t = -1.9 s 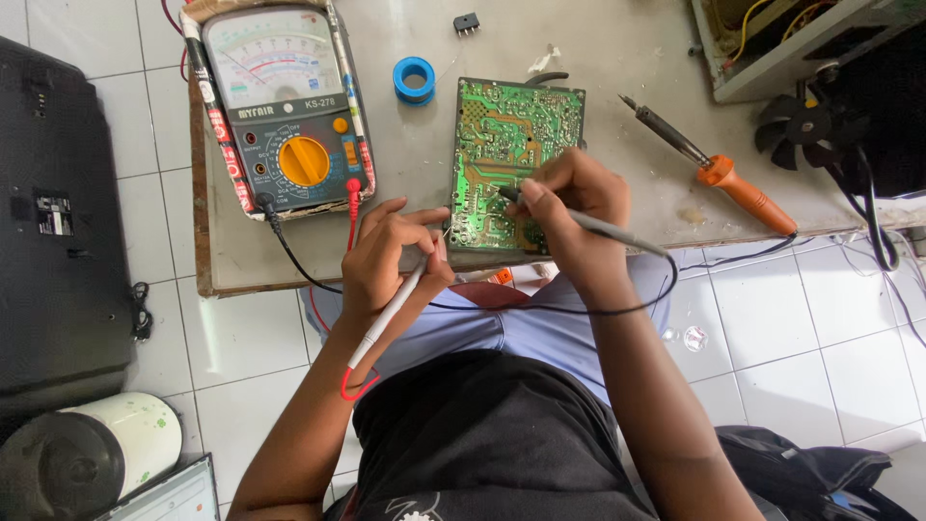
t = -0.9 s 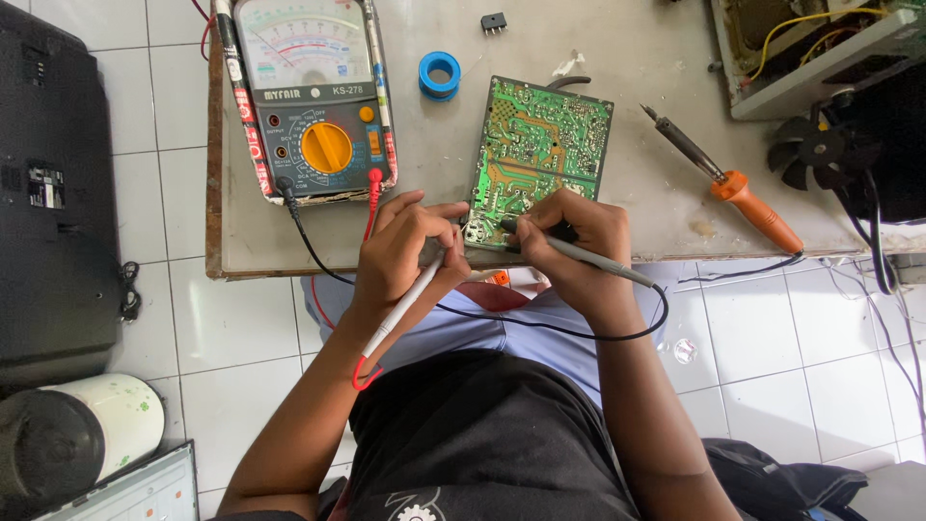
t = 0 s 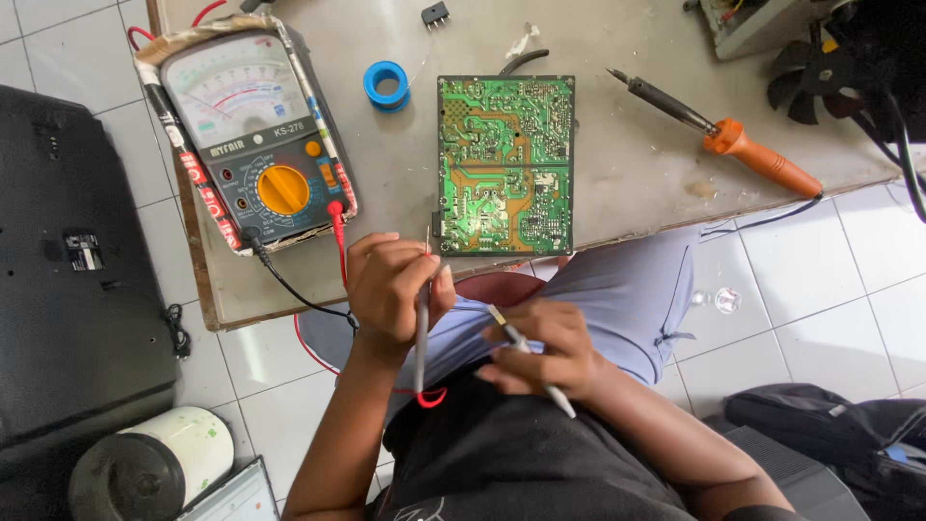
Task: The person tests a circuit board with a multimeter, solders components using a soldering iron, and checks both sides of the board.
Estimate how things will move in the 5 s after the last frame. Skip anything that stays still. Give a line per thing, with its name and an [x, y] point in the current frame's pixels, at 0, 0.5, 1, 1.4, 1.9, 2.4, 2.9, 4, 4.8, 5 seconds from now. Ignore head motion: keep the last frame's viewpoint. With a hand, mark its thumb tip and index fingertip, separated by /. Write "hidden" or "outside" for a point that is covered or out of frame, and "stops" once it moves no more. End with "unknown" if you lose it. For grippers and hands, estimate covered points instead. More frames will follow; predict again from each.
circuit board: [505, 165] [505, 165] [497, 175] [489, 185] [492, 143] [409, 151] [427, 175] [473, 216] [461, 198] [454, 194]
red-lead multimeter probe: [422, 330] [568, 275] [625, 316] [623, 310] [616, 289] [613, 285] hidden hidden hidden hidden
black-lead multimeter probe: [532, 360] [598, 365] [653, 389] [654, 356] [647, 341] [640, 338] [671, 331] [673, 315] stops
left hand: [448, 276]/[437, 259] [530, 264]/[427, 212] [574, 252]/[474, 218] [532, 224]/[467, 214] [411, 233]/[401, 244] [266, 230]/[278, 234] [271, 229]/[290, 234] [400, 283]/[410, 282] [494, 276]/[505, 265] [481, 264]/[496, 264]
right hand: [483, 368]/[491, 360] [551, 333]/[575, 350] [629, 348]/[647, 374] [639, 334]/[643, 338] [626, 330]/[634, 326] [641, 331]/[623, 315] [672, 337]/[676, 334] [563, 312]/[536, 268] [550, 242]/[557, 214] [565, 193]/[567, 171]

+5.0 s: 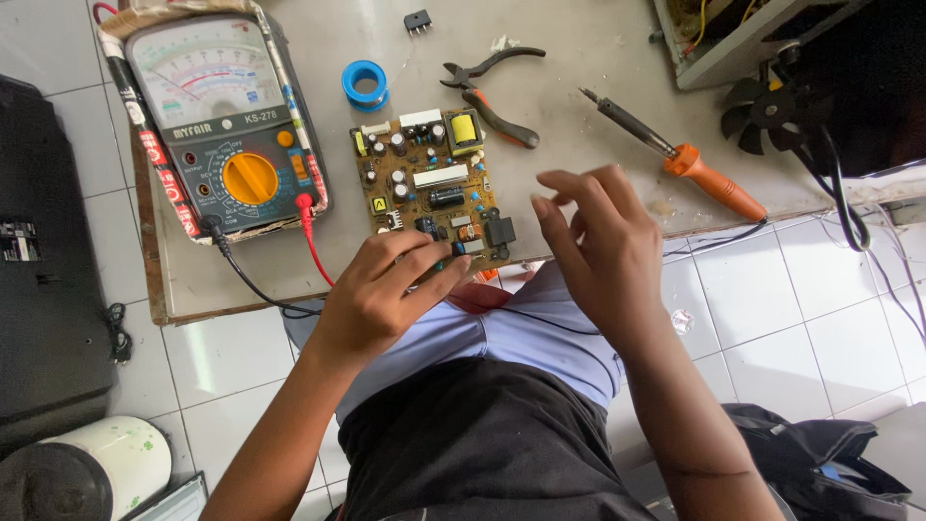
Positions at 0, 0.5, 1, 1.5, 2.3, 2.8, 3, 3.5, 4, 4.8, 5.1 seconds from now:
circuit board: [430, 191] [422, 191] [424, 195] [419, 195] [452, 192] stops
cutting pliers: [489, 93] [475, 85] [476, 94] [470, 95] [480, 107] stops
orange-handled soldering iron: [681, 161] [681, 161] [681, 161] [681, 161] [681, 161] [681, 161] [681, 161] [681, 161] [681, 161] [724, 181] [717, 178]
left hand: [453, 262]/[468, 263] [455, 267]/[456, 255] [495, 258]/[446, 190] [483, 266]/[442, 232] [480, 271]/[477, 236] [477, 259]/[473, 243] [472, 260]/[469, 247] stops
right hand: [538, 197]/[541, 176] [499, 138]/[487, 122] [503, 142]/[491, 125] [507, 139]/[493, 123] [507, 278]/[505, 263] [725, 184]/[729, 179] [673, 203]/[676, 199] [583, 272]/[582, 272] [752, 253]/[756, 251] [768, 205]/[756, 188] [757, 197]/[750, 183]

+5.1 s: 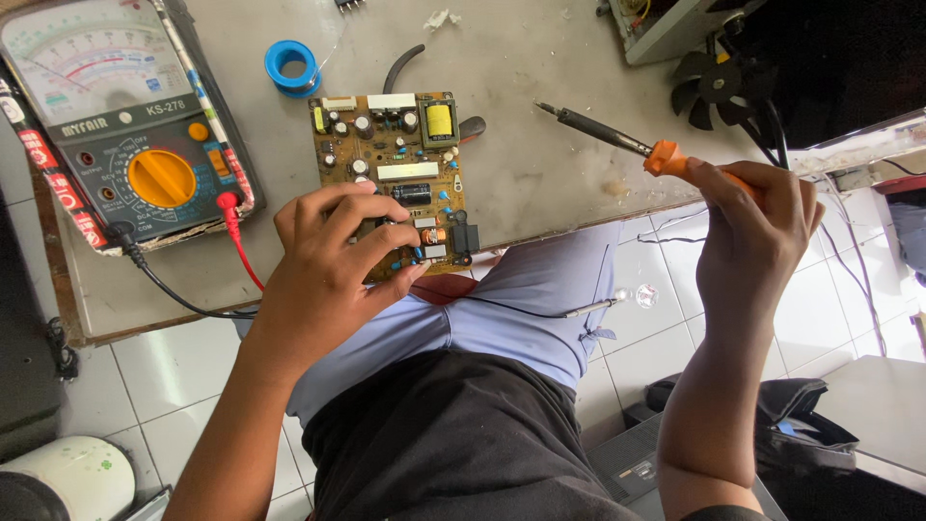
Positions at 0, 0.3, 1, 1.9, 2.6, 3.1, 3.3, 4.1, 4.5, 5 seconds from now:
black-lead multimeter probe: [593, 305] [593, 305] [593, 305] [593, 305] [593, 305] [595, 315] [603, 321] [548, 354] [548, 340] [583, 433]
orange-handled soldering iron: [663, 158] [673, 154] [658, 152] [683, 133] stops
left hand: [421, 262]/[412, 243] [421, 262]/[412, 242] [419, 261]/[410, 243] [423, 259]/[411, 241] [419, 259]/[410, 241] [411, 282]/[398, 240] [399, 356]/[389, 359] [464, 304]/[457, 307] [415, 491]/[393, 495] [458, 396]/[468, 328]
right hand: [702, 176]/[694, 162] [717, 173]/[704, 162] [689, 167]/[690, 143] [700, 155]/[706, 129] [697, 162]/[718, 123] [575, 326]/[587, 294] [591, 325]/[599, 319] [530, 334]/[522, 323] [520, 321]/[518, 318] [537, 419]/[516, 384]

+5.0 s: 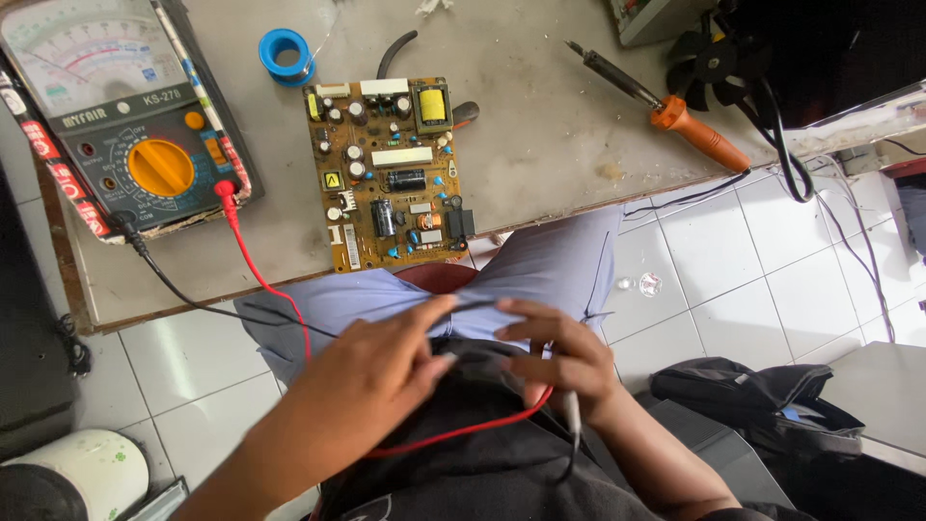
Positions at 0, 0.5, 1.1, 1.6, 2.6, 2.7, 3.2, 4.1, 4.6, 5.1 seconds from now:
red-lead multimeter probe: hidden [488, 334] [325, 451] [382, 371] [391, 360] [394, 359] [396, 360] [422, 358] stops
black-lead multimeter probe: [572, 410] [580, 418] [679, 398] [489, 337] [483, 332] [482, 333] [480, 335] [522, 344] [504, 352] [469, 341]
left hand: [450, 377]/[459, 311] [501, 314]/[472, 334] [362, 413]/[368, 339] [410, 318]/[390, 301] [417, 286]/[411, 280] [417, 285]/[414, 280] [423, 285]/[412, 281] [450, 279]/[437, 277] [449, 280]/[434, 282] [421, 284]/[430, 300]
right hand: [527, 397]/[507, 364] [603, 468]/[545, 504] [720, 424]/[663, 328] [471, 325]/[461, 299] [466, 321]/[453, 296] [466, 321]/[453, 298] [464, 323]/[452, 299] [519, 331]/[501, 301] [485, 321]/[472, 303] [442, 304]/[427, 297]

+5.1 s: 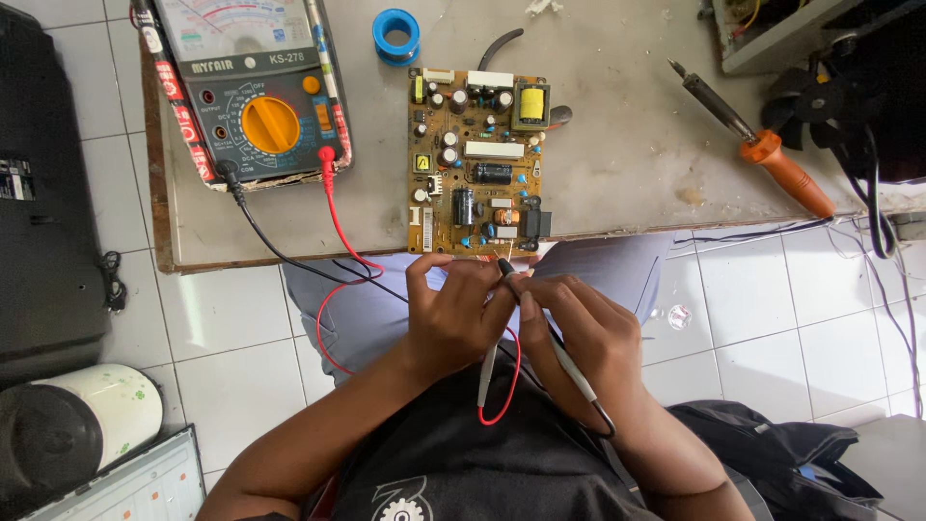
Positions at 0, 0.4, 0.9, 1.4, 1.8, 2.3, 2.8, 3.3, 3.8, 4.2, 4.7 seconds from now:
red-lead multimeter probe: [491, 352] [487, 349] [476, 359] [190, 173] [218, 164] [210, 162] [207, 139] [224, 162] [225, 157] [204, 174] [456, 333]
black-lead multimeter probe: [554, 340] [543, 336] [565, 355] [675, 324] [634, 323] [603, 320] [598, 312] [649, 325] [660, 311] [638, 327] [577, 340]
left hand: [501, 276]/[505, 294] [500, 269]/[503, 283] [503, 290]/[502, 302] [209, 96]/[269, 120] [193, 83]/[236, 149] [226, 85]/[251, 130] [200, 53]/[239, 106] [220, 74]/[254, 117] [243, 87]/[293, 133] [287, 159]/[293, 95] [497, 300]/[485, 259]
right hand: [531, 299]/[515, 290] [519, 287]/[505, 289] [552, 308]/[535, 290] [689, 308]/[663, 287] [642, 313]/[623, 289] [611, 308]/[593, 286] [606, 303]/[585, 281] [658, 307]/[634, 290] [669, 299]/[644, 281] [635, 320]/[615, 287] [545, 302]/[551, 301]

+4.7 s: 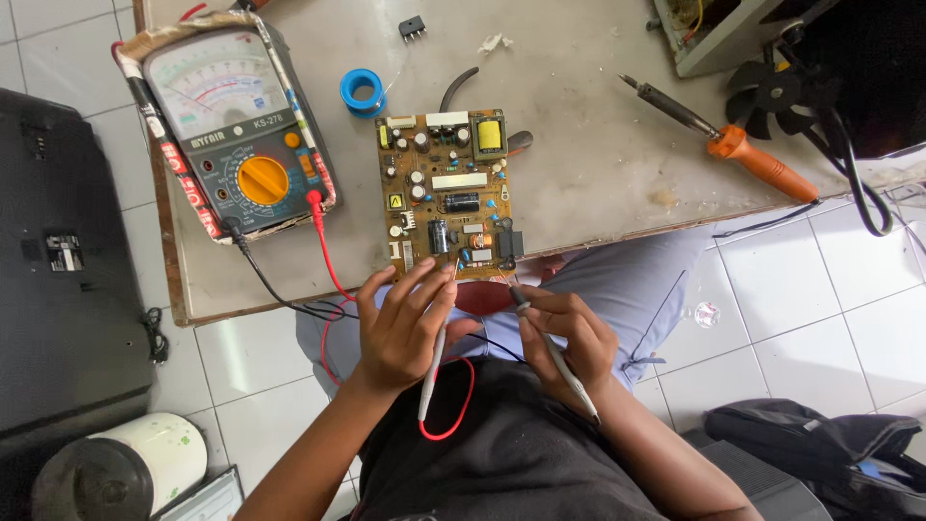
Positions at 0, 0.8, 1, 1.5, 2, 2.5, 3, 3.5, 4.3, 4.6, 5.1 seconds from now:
red-lead multimeter probe: [435, 359] [435, 366] [433, 367] [433, 368] [432, 369] [426, 372] [443, 377] [464, 369] [474, 373] [476, 373] [486, 383]
black-lead multimeter probe: [556, 355] [546, 353] [546, 353] [541, 352] [537, 351] [533, 352] [554, 350] [557, 352] [559, 355] [561, 367] [507, 387]
left hand: [473, 324]/[456, 286] [478, 339]/[463, 290] [476, 337]/[462, 290] [478, 335]/[462, 290] [476, 331]/[460, 290] [470, 332]/[454, 292] [489, 352]/[470, 300] [505, 335]/[490, 287] [507, 324]/[493, 289] [506, 315]/[488, 290] [492, 305]/[487, 303]
right hand: [521, 321]/[528, 319] [516, 321]/[524, 322] [517, 321]/[525, 323] [514, 321]/[520, 317] [510, 319]/[519, 321] [509, 320]/[520, 324] [533, 319]/[537, 321] [537, 323]/[542, 323] [535, 328]/[541, 324] [528, 335]/[535, 332] [470, 343]/[477, 333]

